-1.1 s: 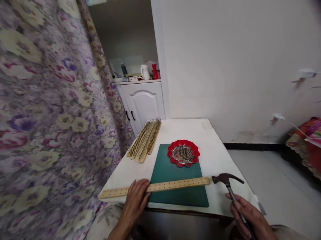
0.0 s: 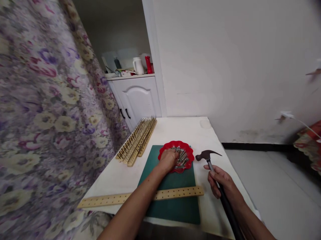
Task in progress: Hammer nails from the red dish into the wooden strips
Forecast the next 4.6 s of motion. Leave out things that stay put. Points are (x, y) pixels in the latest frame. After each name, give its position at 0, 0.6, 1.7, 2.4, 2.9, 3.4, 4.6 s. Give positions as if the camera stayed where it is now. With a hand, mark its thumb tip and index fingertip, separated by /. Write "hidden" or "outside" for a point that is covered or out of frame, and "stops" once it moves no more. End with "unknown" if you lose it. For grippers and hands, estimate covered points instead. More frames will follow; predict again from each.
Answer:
claw hammer with black handle: (219, 187) (217, 192) (212, 200) (224, 205) (228, 208) (230, 214) (225, 212)
metal nail: hidden hidden (174, 159) (190, 181) (197, 186) stops
left hand: (177, 160)/(177, 161) (173, 160)/(176, 159) (175, 164)/(176, 164) (192, 179)/(190, 180) (195, 184)/(195, 185) (197, 185)/(196, 187) (196, 185)/(195, 188)
right hand: (211, 170)/(206, 168) (208, 174)/(202, 170) (204, 181)/(203, 182) (216, 184)/(212, 183) (217, 187)/(214, 186) (219, 195)/(212, 193) (213, 194)/(206, 192)

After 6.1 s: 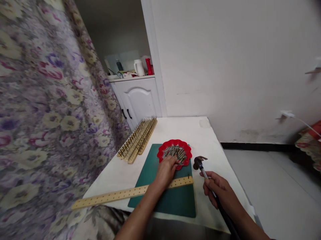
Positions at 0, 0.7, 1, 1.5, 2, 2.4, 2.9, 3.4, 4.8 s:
claw hammer with black handle: (213, 191) (213, 192) (214, 193) (216, 196) (217, 196) (214, 202) (211, 201) (215, 200) (211, 193)
metal nail: hidden hidden (175, 156) (188, 176) (190, 180) stops
left hand: (177, 165)/(180, 165) (178, 163)/(179, 164) (174, 160)/(176, 160) (188, 178)/(187, 179) (189, 179)/(190, 180) (189, 178)/(190, 181) (188, 180)/(189, 183) (188, 180)/(190, 183) (177, 160)/(178, 161)
right hand: (204, 177)/(200, 176) (205, 178)/(201, 178) (206, 178)/(202, 178) (208, 180)/(204, 179) (208, 181)/(204, 180) (205, 188)/(199, 188) (202, 189)/(197, 188) (205, 184)/(200, 183) (203, 180)/(199, 180)

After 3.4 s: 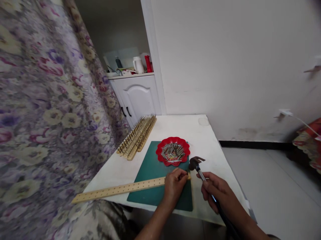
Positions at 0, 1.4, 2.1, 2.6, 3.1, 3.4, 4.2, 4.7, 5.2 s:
claw hammer with black handle: (211, 193) (207, 188) (209, 190) (209, 190) (203, 192) (198, 192) (201, 190) (207, 185) (207, 186)
left hand: (186, 176)/(188, 178) (176, 156)/(177, 158) (181, 172)/(181, 171) (181, 171)/(181, 172) (182, 172)/(182, 174) (181, 173)/(182, 175) (181, 173)/(183, 175) (178, 156)/(180, 156) (180, 153)/(181, 156)
right hand: (201, 179)/(197, 178) (200, 175)/(197, 175) (201, 177)/(197, 176) (201, 177)/(197, 177) (195, 179)/(190, 178) (190, 179)/(185, 180) (193, 178)/(189, 178) (199, 172)/(196, 171) (199, 172)/(196, 172)

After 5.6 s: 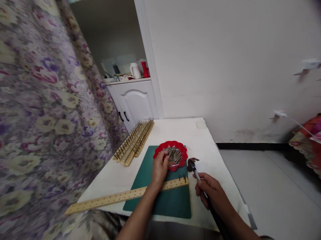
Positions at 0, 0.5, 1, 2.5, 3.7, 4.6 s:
claw hammer with black handle: (204, 192) (206, 194) (206, 195) (204, 200) (210, 188) (210, 191)
metal nail: (167, 153) (179, 181) (181, 181) (181, 182) (186, 178) (186, 178)
left hand: (168, 156)/(169, 156) (179, 181)/(179, 183) (180, 181)/(182, 184) (179, 183)/(181, 184) (180, 155)/(181, 156) (174, 163)/(173, 162)
right hand: (196, 178)/(194, 178) (198, 180)/(195, 179) (198, 182)/(194, 181) (195, 187)/(190, 187) (202, 175)/(198, 174) (202, 177)/(198, 175)

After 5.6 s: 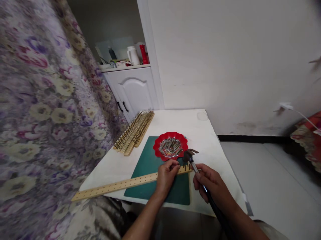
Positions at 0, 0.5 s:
claw hammer with black handle: (203, 184) (194, 186)
right hand: (195, 171)/(190, 170) (186, 175)/(182, 174)

